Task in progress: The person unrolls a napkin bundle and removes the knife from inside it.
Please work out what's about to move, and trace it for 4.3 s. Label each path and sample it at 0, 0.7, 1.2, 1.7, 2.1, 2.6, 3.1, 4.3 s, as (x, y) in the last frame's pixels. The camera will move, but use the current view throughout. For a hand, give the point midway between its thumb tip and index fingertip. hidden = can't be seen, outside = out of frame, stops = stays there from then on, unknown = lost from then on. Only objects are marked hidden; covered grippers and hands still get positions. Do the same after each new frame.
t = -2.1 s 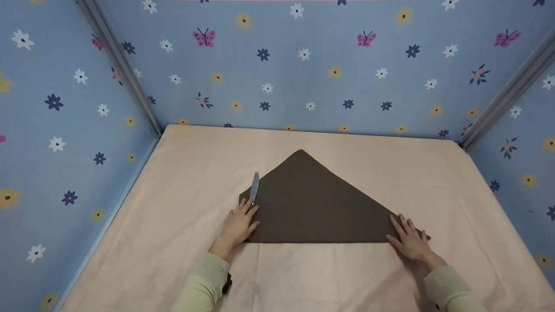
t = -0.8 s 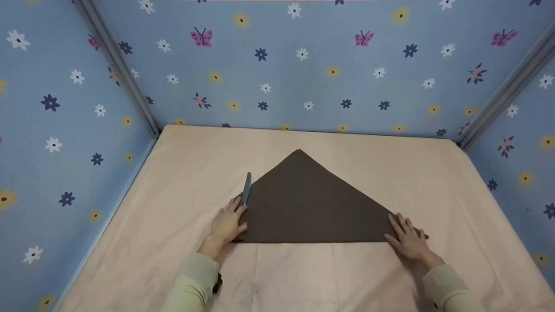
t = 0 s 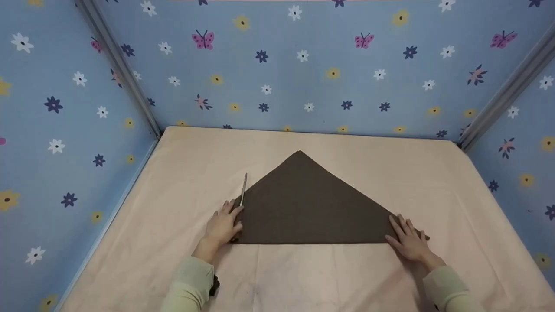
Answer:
silver table knife: (243, 196) (240, 197) (237, 198) (237, 198) (237, 198) (236, 198) (235, 198) (230, 198)
left hand: (236, 210) (231, 209) (226, 211) (230, 211) (234, 212) (233, 215) (230, 215) (223, 215)

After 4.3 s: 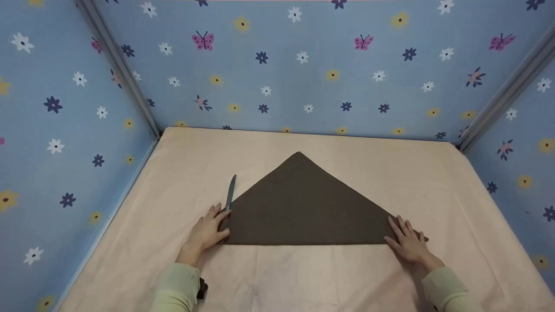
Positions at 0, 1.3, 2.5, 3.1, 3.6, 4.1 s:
silver table knife: (229, 198) (226, 199) (222, 201) stops
left hand: (223, 216) (217, 214) (216, 219) (218, 221) (213, 221) (210, 220)

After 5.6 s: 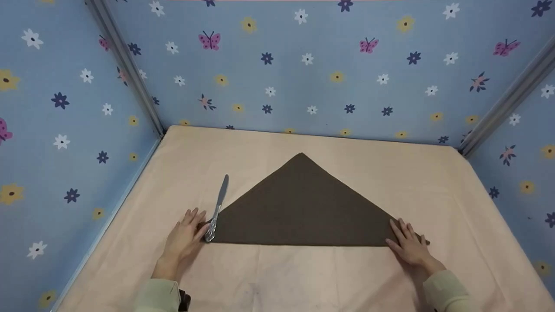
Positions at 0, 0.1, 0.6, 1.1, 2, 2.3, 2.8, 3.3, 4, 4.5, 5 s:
left hand: (201, 215) (201, 214) (190, 209) (183, 211) (182, 208) (183, 205) (190, 207) (202, 214) (209, 218) stops

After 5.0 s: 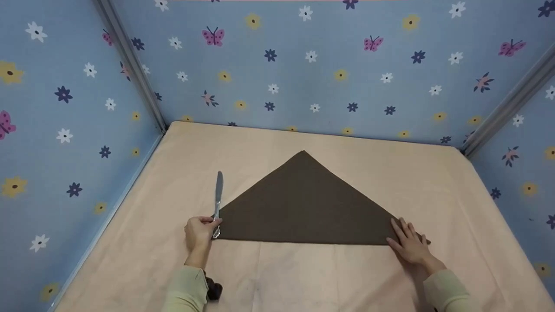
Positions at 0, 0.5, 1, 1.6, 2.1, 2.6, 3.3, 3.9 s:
silver table knife: (218, 204) (217, 203) (218, 203) (224, 195) (232, 179) (237, 170) (240, 168) hidden
left hand: (212, 216) (209, 217) (209, 216) (214, 205) (222, 189) (228, 180) (230, 176) unknown

